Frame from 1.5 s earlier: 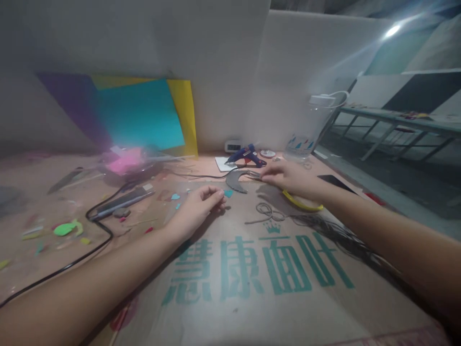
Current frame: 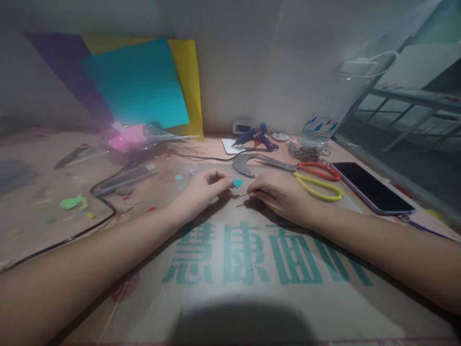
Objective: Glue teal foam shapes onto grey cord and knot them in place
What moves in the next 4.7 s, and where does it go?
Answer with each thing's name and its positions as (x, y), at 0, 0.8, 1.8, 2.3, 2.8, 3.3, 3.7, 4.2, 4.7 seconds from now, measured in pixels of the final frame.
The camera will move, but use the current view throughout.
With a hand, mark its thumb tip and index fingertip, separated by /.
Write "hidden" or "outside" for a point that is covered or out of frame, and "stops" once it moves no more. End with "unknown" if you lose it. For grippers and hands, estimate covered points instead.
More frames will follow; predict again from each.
small teal foam heart: (238, 183) (241, 190) (241, 191) (242, 192) (240, 185) (243, 188) stops
left hand: (234, 180)/(228, 187) (235, 191)/(231, 193) (235, 192)/(231, 195) (235, 191)/(232, 194) (236, 183)/(230, 190) (237, 186)/(233, 192) (242, 185)/(236, 192) (246, 193)/(243, 207) (251, 196)/(248, 197)
right hand: (251, 193)/(248, 194) (252, 191)/(248, 193) (249, 193)/(247, 188) (255, 191)/(254, 182) (245, 193)/(242, 202) (242, 193)/(246, 196) (244, 189)/(248, 194) (244, 188)/(246, 193) (244, 186)/(250, 189)

